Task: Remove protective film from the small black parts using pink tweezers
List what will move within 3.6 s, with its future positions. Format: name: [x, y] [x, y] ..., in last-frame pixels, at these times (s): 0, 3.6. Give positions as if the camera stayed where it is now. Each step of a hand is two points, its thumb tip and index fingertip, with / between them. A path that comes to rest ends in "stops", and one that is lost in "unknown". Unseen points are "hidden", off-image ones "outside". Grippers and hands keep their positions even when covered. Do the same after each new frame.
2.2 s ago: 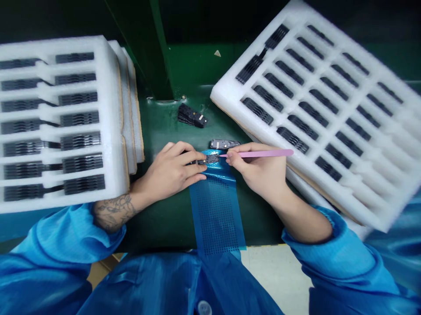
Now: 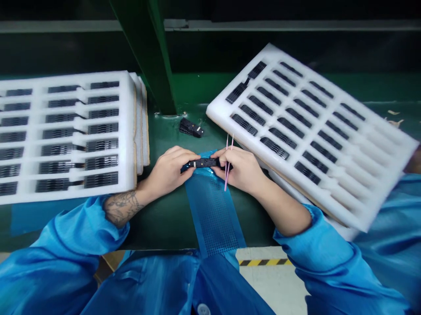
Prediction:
pink tweezers: [228, 163] [230, 191]
stack of small black parts: [205, 163] [160, 200]
left hand: [193, 165]/[200, 159] [166, 200]/[157, 190]
right hand: [215, 166]/[223, 169] [199, 207]/[226, 197]

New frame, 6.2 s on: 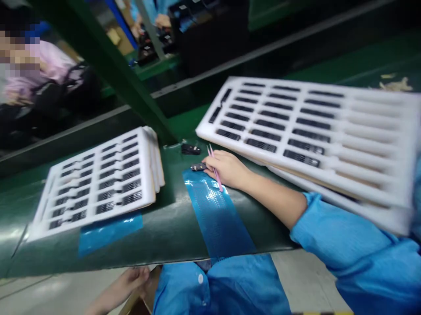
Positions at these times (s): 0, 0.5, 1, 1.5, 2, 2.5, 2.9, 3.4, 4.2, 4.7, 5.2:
pink tweezers: [215, 168] [226, 169] [227, 164] [225, 162] [225, 160] [224, 160] [227, 157] stops
blue film sheet: [218, 214] [218, 214] [218, 214] [214, 202] [211, 201] stops
left hand: [153, 305]/[158, 296] [198, 176]/[202, 166] [205, 188]/[204, 172] [203, 178]/[204, 173] stops
right hand: [204, 167]/[208, 169] [222, 171]/[207, 163] [212, 166]/[205, 158] [210, 177]/[210, 168] [208, 169]/[210, 167] [207, 170]/[210, 168] [208, 165]/[212, 165] [213, 158]/[215, 157] stops

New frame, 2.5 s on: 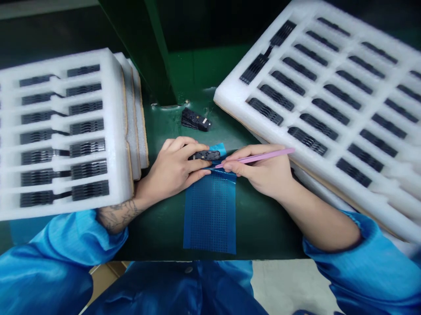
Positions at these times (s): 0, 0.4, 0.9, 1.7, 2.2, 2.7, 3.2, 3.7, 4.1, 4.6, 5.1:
pink tweezers: [255, 158] [261, 155] [265, 152] [263, 153] [262, 152] [261, 152] stops
right hand: [222, 166]/[226, 162] [226, 158]/[230, 159] [232, 147]/[235, 146] [231, 147]/[233, 146] [229, 147]/[233, 146] [229, 148]/[232, 147] [228, 148]/[231, 147] [227, 148]/[230, 149] stops

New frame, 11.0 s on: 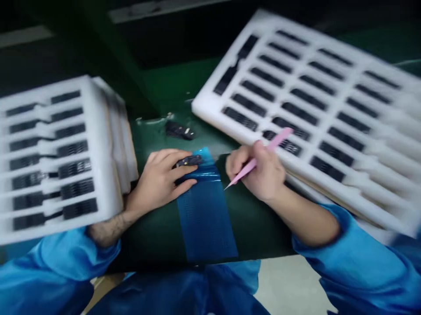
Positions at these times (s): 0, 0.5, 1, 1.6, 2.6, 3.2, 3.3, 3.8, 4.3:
pink tweezers: [259, 159] [231, 167] [226, 165] [228, 164] [241, 156] [248, 158] [247, 158] [241, 159] [238, 158]
blue film sheet: [207, 208] [205, 204] [202, 204] [201, 208] [210, 213] [212, 217] stops
small black part: [189, 162] [188, 162] [189, 163] [190, 164] [190, 164] [191, 166] [190, 164] [175, 154] [175, 154]
left hand: [189, 179]/[194, 168] [192, 179]/[194, 168] [194, 181]/[196, 170] [194, 181]/[196, 170] [194, 187]/[196, 172] [183, 172]/[186, 169] [182, 171]/[187, 166] [190, 178]/[194, 172] [191, 179]/[195, 173]
right hand: [251, 138]/[230, 172] [209, 175]/[209, 168] [200, 180]/[203, 170] [198, 177]/[201, 173] [211, 156]/[214, 155] [215, 158]/[218, 156] [216, 157]/[218, 156] [209, 162]/[214, 161] [208, 160]/[211, 160]

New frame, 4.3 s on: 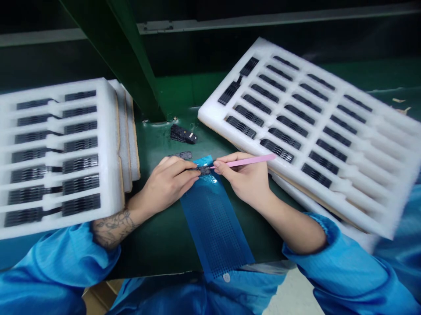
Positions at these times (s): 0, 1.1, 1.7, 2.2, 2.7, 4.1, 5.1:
pink tweezers: [242, 162] [244, 162] [243, 162] [243, 162] [244, 162] [221, 175] [243, 166]
left hand: [195, 180]/[200, 175] [196, 180]/[200, 175] [196, 180]/[200, 175] [196, 181]/[201, 174] [196, 180]/[201, 172] [188, 174]/[195, 165] [201, 190]/[200, 178]
right hand: [214, 163]/[216, 163] [214, 164]/[217, 163] [214, 164]/[216, 163] [214, 163]/[216, 164] [214, 162]/[217, 163] [208, 176]/[214, 180] [218, 171]/[218, 169]

